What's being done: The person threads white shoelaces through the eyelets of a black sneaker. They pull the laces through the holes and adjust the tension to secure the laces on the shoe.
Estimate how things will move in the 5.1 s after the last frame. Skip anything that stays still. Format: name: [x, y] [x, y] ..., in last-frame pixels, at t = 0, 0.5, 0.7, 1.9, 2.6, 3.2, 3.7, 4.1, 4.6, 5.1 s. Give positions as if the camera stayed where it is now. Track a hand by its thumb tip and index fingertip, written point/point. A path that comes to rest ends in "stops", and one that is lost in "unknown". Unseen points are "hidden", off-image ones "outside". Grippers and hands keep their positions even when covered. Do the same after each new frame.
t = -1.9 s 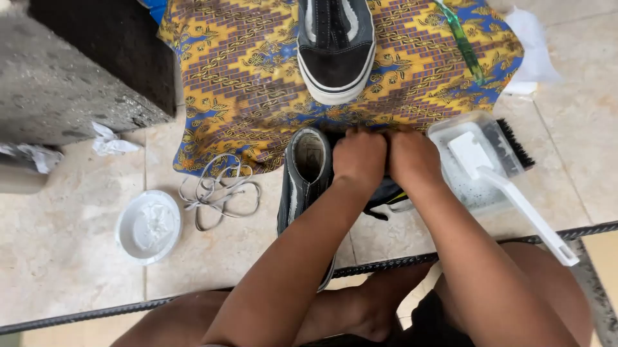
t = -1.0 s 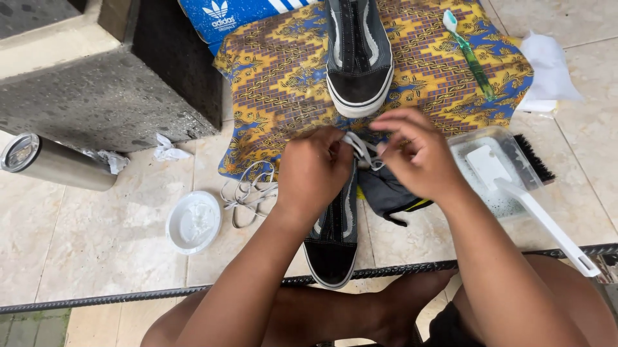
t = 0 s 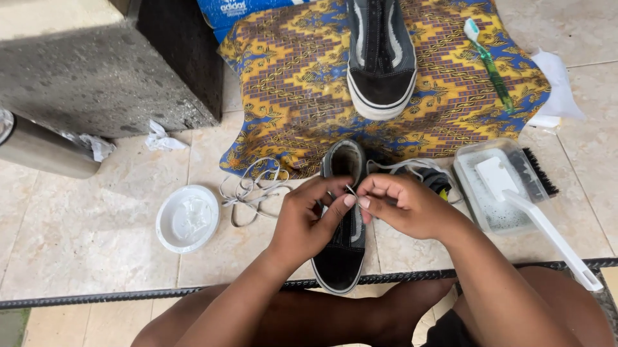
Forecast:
white shoelace: [391, 172] [391, 177] [390, 178] [392, 193] [388, 194] [391, 191] [390, 192] [380, 192] stops
left hand: [352, 195]/[352, 182] [345, 203]/[347, 203] [341, 209]/[348, 214] [344, 232]/[335, 242] [343, 231]/[337, 240] [341, 235]/[338, 218] [349, 234]/[349, 235] [342, 232]/[337, 243] [342, 237]/[346, 250] [338, 238]/[344, 252]
right hand: [362, 201]/[359, 209] [359, 210]/[358, 218] [354, 212]/[356, 225] [361, 250]/[365, 259] [354, 247]/[357, 254] [366, 241]/[364, 241] [366, 240]/[362, 246] [356, 236]/[347, 236] [347, 239]/[343, 242] [352, 244]/[347, 245]

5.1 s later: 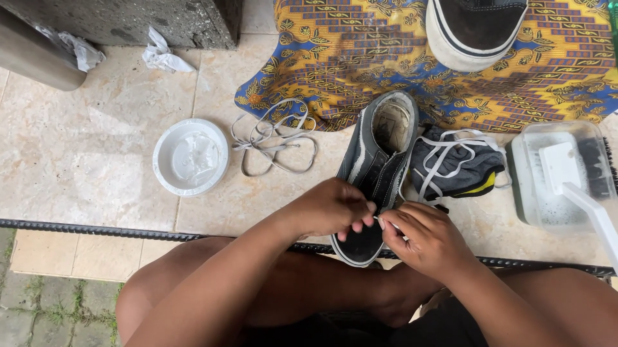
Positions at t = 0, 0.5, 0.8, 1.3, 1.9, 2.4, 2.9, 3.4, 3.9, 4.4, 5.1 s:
left hand: [367, 208]/[371, 224] [366, 203]/[371, 202] [371, 202]/[371, 201] [376, 201]/[374, 203] [367, 207]/[370, 201] [368, 212]/[368, 205] [368, 210]/[369, 206] [367, 203]/[371, 200] [371, 204]/[375, 202] [368, 204]/[376, 202] [365, 201]/[371, 197]

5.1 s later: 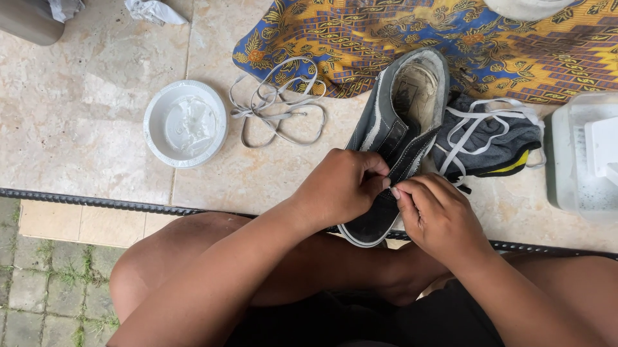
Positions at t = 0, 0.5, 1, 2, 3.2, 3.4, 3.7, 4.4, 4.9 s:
white shoelace: [459, 141] [459, 142] [460, 142] [460, 141] [475, 138] stops
left hand: [380, 180]/[387, 176] [378, 186]/[386, 176] [381, 189]/[385, 177] [378, 188]/[380, 180] [382, 184]/[383, 171] [381, 186]/[384, 171] [377, 194]/[383, 179] [381, 192]/[383, 183] [385, 196]/[389, 183]
right hand: [396, 191]/[395, 189] [395, 193]/[393, 195] [401, 195]/[398, 195] [395, 193]/[391, 195] [401, 200]/[395, 198] [401, 200]/[393, 200] [402, 194]/[398, 197] [403, 196]/[400, 194] [411, 194]/[404, 192]

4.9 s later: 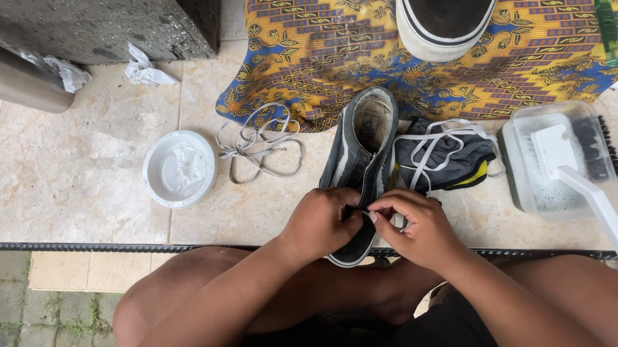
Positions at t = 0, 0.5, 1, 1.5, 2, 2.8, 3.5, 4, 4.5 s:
left hand: [356, 216]/[359, 203] [358, 212]/[360, 205] [348, 210]/[358, 203] [354, 199]/[355, 199] [357, 201]/[360, 201] [357, 200]/[352, 210] [356, 198]/[355, 208] [357, 212]/[354, 208] [358, 212]/[355, 209]
right hand: [377, 211]/[369, 210] [372, 216]/[369, 214] [365, 214]/[365, 210] [366, 219]/[364, 219] [372, 212]/[371, 210] stops

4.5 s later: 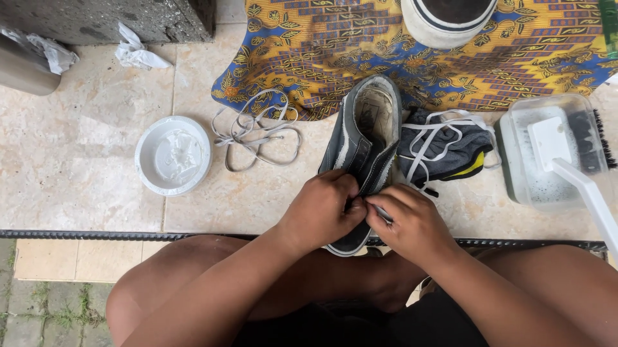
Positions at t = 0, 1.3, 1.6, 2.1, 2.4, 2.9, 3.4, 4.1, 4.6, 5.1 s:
black and gray sneaker: [361, 163] [339, 164] [350, 178] [355, 173] stops
white shoelace: [424, 149] [401, 147] [412, 157] [420, 152] [421, 154] [420, 156] [422, 158] [424, 160] [433, 163] [431, 166]
left hand: [357, 201]/[355, 198] [338, 197]/[328, 193] [341, 212]/[336, 211] [348, 207]/[344, 205] [350, 206]/[346, 207] [350, 212]/[354, 206] [352, 205]/[354, 205] [345, 198]/[336, 188] [340, 201]/[333, 202] [323, 197]/[330, 204]
right hand: [369, 205]/[368, 203] [344, 197]/[347, 192] [361, 218]/[359, 213] [368, 214]/[365, 210] [372, 212]/[366, 207] [368, 211]/[365, 207] [368, 208]/[364, 209] [375, 206]/[372, 211] [366, 207]/[362, 209] [352, 201]/[345, 200]

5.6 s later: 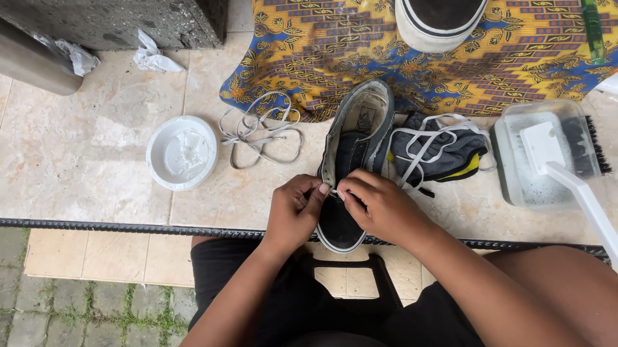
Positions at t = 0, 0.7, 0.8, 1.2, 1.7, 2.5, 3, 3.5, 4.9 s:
black and gray sneaker: [353, 164] [356, 166] [357, 166] [354, 168] [356, 160] [361, 165] [361, 171] [361, 176] [358, 166]
white shoelace: [420, 154] [420, 154] [420, 154] [390, 184] [435, 171] [410, 181] [408, 185] [400, 180] [416, 168]
left hand: [323, 184]/[328, 193] [332, 196]/[331, 187] [340, 197]/[343, 187] [292, 169]/[293, 171] [392, 191]/[408, 171] [387, 188]/[383, 191] [375, 197]/[373, 199] [327, 178]/[327, 182] [393, 185]/[388, 187]
right hand: [344, 193]/[338, 192] [352, 191]/[346, 190] [350, 193]/[344, 196] [383, 200]/[373, 195] [468, 169]/[456, 164] [421, 181]/[422, 160] [413, 177]/[414, 161] [410, 175]/[412, 174] [433, 183]/[429, 171]

